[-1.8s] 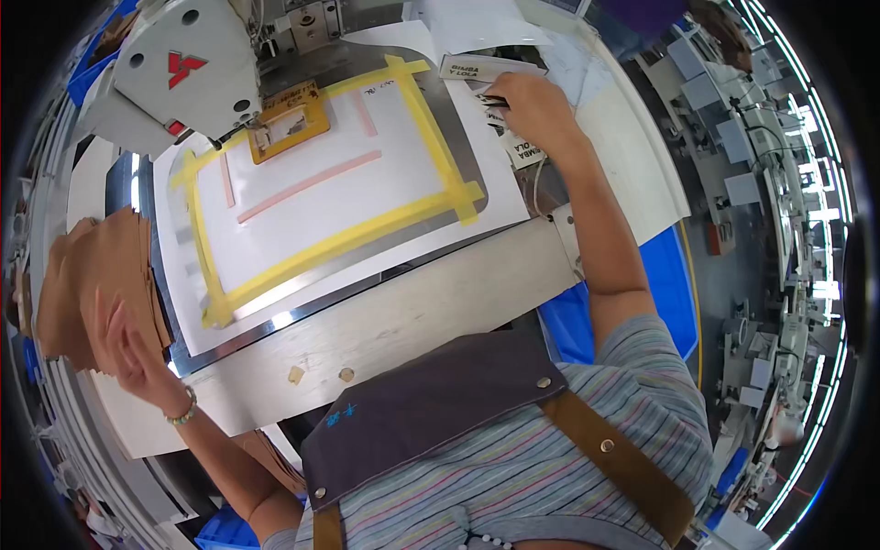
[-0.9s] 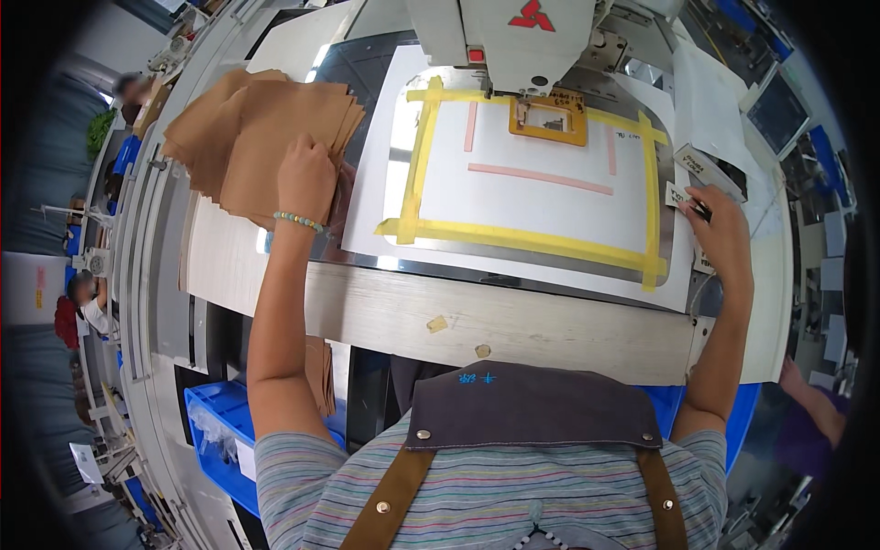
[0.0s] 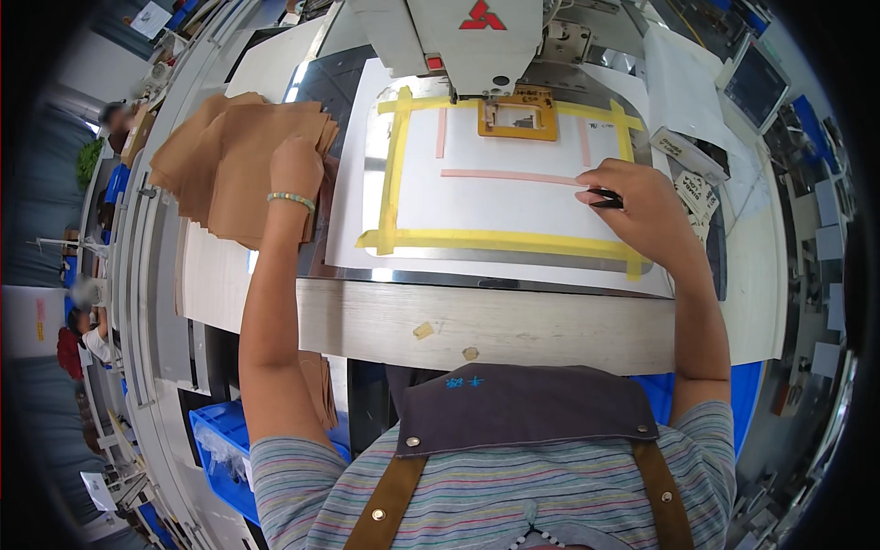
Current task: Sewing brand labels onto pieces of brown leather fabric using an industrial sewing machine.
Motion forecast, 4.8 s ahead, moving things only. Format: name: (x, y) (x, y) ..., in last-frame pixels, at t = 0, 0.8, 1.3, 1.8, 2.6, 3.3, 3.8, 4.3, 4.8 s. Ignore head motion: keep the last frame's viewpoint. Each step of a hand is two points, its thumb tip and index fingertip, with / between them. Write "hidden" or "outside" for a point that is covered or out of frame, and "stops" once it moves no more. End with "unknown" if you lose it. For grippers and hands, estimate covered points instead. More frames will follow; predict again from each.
brown leather piece: (264, 168) (264, 166) (404, 159) (405, 150) (524, 142) (513, 145) (515, 144) (523, 145) (546, 153)
black thread snips: (605, 199) (607, 204) (529, 200) (467, 205) (603, 200) (595, 225) (594, 229) (586, 230) (680, 180)
left hand: (310, 151)/(307, 153) (310, 149)/(309, 152) (380, 96)/(389, 87) (378, 242)/(382, 222) (444, 183)/(457, 160) (444, 203)/(449, 163) (448, 207)/(450, 157) (434, 206)/(450, 166) (472, 257)/(512, 225)
right hand: (590, 199)/(588, 187) (596, 206)/(595, 198) (527, 200)/(517, 182) (489, 192)/(481, 187) (615, 201)/(598, 173) (597, 215)/(575, 184) (593, 217)/(575, 187) (586, 216)/(571, 186) (681, 183)/(671, 163)

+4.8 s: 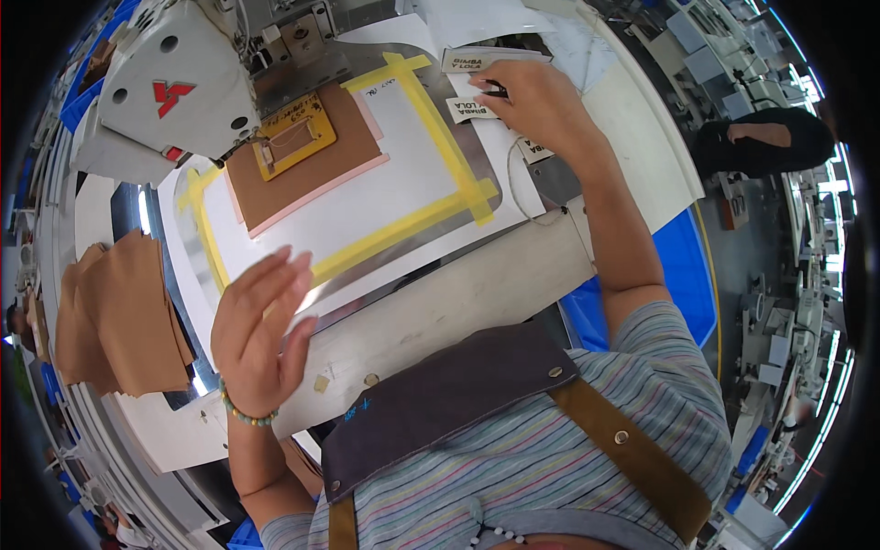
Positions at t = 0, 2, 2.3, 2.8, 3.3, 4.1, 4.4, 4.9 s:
brown leather piece: (308, 168) (316, 164) (301, 173) (295, 176) (294, 173) (300, 151) (306, 145) (287, 168)
white brand label: (470, 109) (294, 140) (281, 147) (286, 147) (283, 145) (288, 125) (289, 124) (253, 155)
black thread snips: (495, 89) hidden (319, 159) (318, 156) (315, 156) (338, 128) (352, 114) (379, 89)
left hand: (302, 309)/(306, 267) (281, 184)/(278, 154) (279, 184)/(276, 156) (256, 213)/(251, 185) (262, 208)/(259, 180) (263, 189)/(257, 157) (271, 184)/(263, 151) (274, 189)/(272, 158)
right hand: (498, 91)/(478, 78) (344, 118)/(312, 115) (329, 149)/(291, 153) (325, 146)/(292, 151) (323, 147)/(292, 152) (346, 118)/(318, 112) (341, 110)/(322, 105) (351, 93)/(331, 102)

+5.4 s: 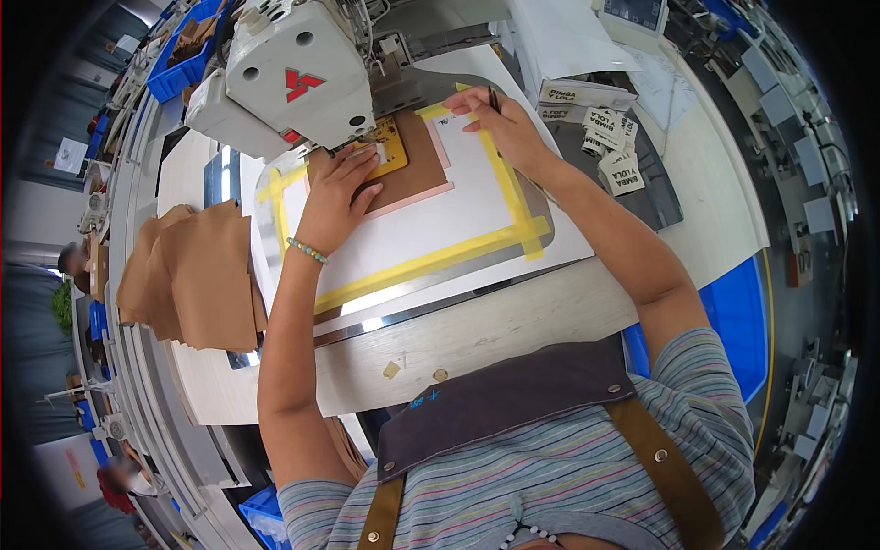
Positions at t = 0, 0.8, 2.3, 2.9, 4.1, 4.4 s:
brown leather piece: (392, 170) (384, 157) (394, 169) (397, 168) (384, 172) (319, 217)
white brand label: (364, 153) (374, 153) (374, 153) (374, 153) (405, 185) (309, 212)
black thread snips: (494, 100) (492, 101) hidden hidden (447, 208) (461, 190)
left hand: (373, 187)/(375, 159) (326, 168)/(325, 154) (319, 175)/(315, 167) (372, 198)/(357, 204) (388, 195)/(401, 204) (290, 259)/(302, 255)
right hand: (469, 97)/(449, 106) (468, 101)/(449, 109) (454, 124)/(437, 117) (422, 151)/(413, 150) (455, 204)/(453, 200) (409, 191)/(407, 162)

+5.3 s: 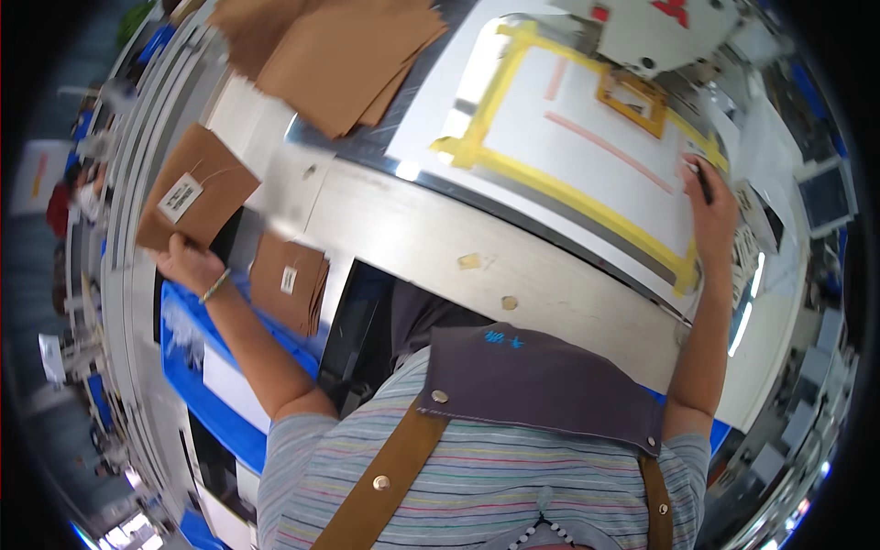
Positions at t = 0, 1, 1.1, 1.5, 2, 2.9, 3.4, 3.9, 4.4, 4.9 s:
brown leather piece: (197, 190) (258, 273) (258, 273) (258, 273) (258, 273) hidden hidden hidden hidden hidden
brown leather piece: (344, 58) (344, 58) (349, 46) (354, 52) (378, 97) (507, 69) (525, 66) (571, 89) (533, 63) (620, 121)
white brand label: (180, 197) (290, 277) (290, 277) (290, 277) (290, 277) hidden hidden hidden hidden hidden
black thread snips: (703, 181) (698, 165) (698, 167) (704, 180) (723, 187) (593, 178) (568, 134) (612, 160) (576, 134) (663, 201)
left hand: (182, 235)/(157, 221) (351, 120)/(342, 99) (374, 111)/(367, 92) (359, 104)/(361, 99) (351, 109)/(357, 99) (520, 127)/(525, 108) (457, 126)/(475, 106) (515, 95)/(528, 90) (457, 91)/(472, 82) (543, 118)/(564, 107)
right hand: (683, 170)/(686, 157) (683, 157)/(678, 147) (683, 159)/(679, 148) (691, 170)/(686, 157) (706, 177)/(700, 161) (596, 176)/(587, 142) (590, 134)/(586, 127) (627, 156)/(622, 148) (593, 132)/(589, 124) (675, 207)/(670, 183)

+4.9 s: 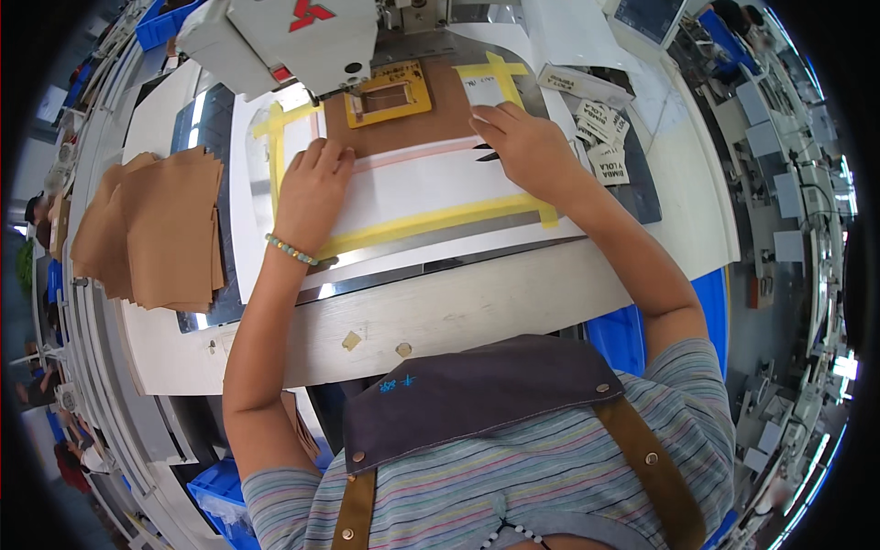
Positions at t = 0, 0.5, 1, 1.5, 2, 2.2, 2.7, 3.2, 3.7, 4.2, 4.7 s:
brown leather piece: (399, 121) (390, 128) (389, 129) (390, 130) (391, 134) (391, 134) (391, 134) (391, 134) (389, 135) (390, 134) (380, 121)
white brand label: hidden hidden hidden hidden (615, 120) (593, 112) (451, 87) (380, 107) stops
black thread snips: (487, 153) (489, 180) (497, 181) (485, 187) (642, 110) (606, 118) (508, 98) (391, 122) (408, 134) (408, 133) (405, 127)
left hand: (336, 176)/(346, 152) (327, 202)/(328, 165) (333, 205)/(330, 165) (323, 209)/(326, 173) (396, 443)/(421, 396) outside outside (372, 177)/(372, 140) (374, 150)/(374, 116) (357, 147)/(355, 118) (317, 183)/(319, 160)
right hand: (501, 148)/(481, 132) (485, 172)/(461, 142) (490, 170)/(470, 143) (481, 172)/(465, 152) (634, 108)/(634, 105) (601, 124)/(607, 118) (498, 103)/(489, 87) (412, 114)/(403, 110) (414, 124)/(386, 115) (417, 124)/(380, 117) (414, 118)/(379, 119)

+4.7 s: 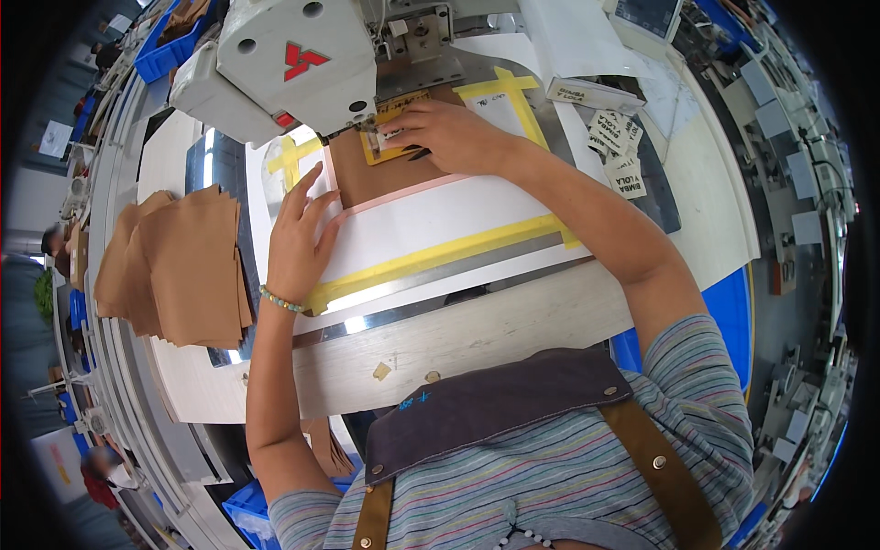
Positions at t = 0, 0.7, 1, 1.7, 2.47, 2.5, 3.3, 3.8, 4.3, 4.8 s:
brown leather piece: (392, 168) (392, 168) (392, 168) (404, 150) (391, 164) (391, 164) (387, 147) (370, 156) (405, 161) (374, 197)
white brand label: (386, 137) (383, 125) (387, 119) (380, 128) (363, 141) (363, 141) (359, 127) (354, 131) (354, 131) (361, 196)
black thread snips: (418, 153) (407, 133) hidden hidden hidden hidden hidden (445, 161) (445, 168) (458, 165)
left hand: (336, 217)/(335, 194) (341, 224)/(342, 200) (343, 206)/(343, 177) (370, 177)/(369, 140) (363, 174)/(369, 150) (363, 174)/(368, 151) (348, 152)/(358, 135) (307, 188)/(296, 161) (362, 186)/(352, 160) (360, 239)/(360, 200)
right hand: (427, 143)/(391, 146) (420, 128)/(389, 131) (427, 125)/(399, 122) (497, 90)/(480, 79) (494, 90)/(475, 83) (494, 90)/(475, 83) (492, 92)/(474, 87) (451, 150)/(426, 139) (461, 176)/(464, 162) (458, 188)/(447, 158)

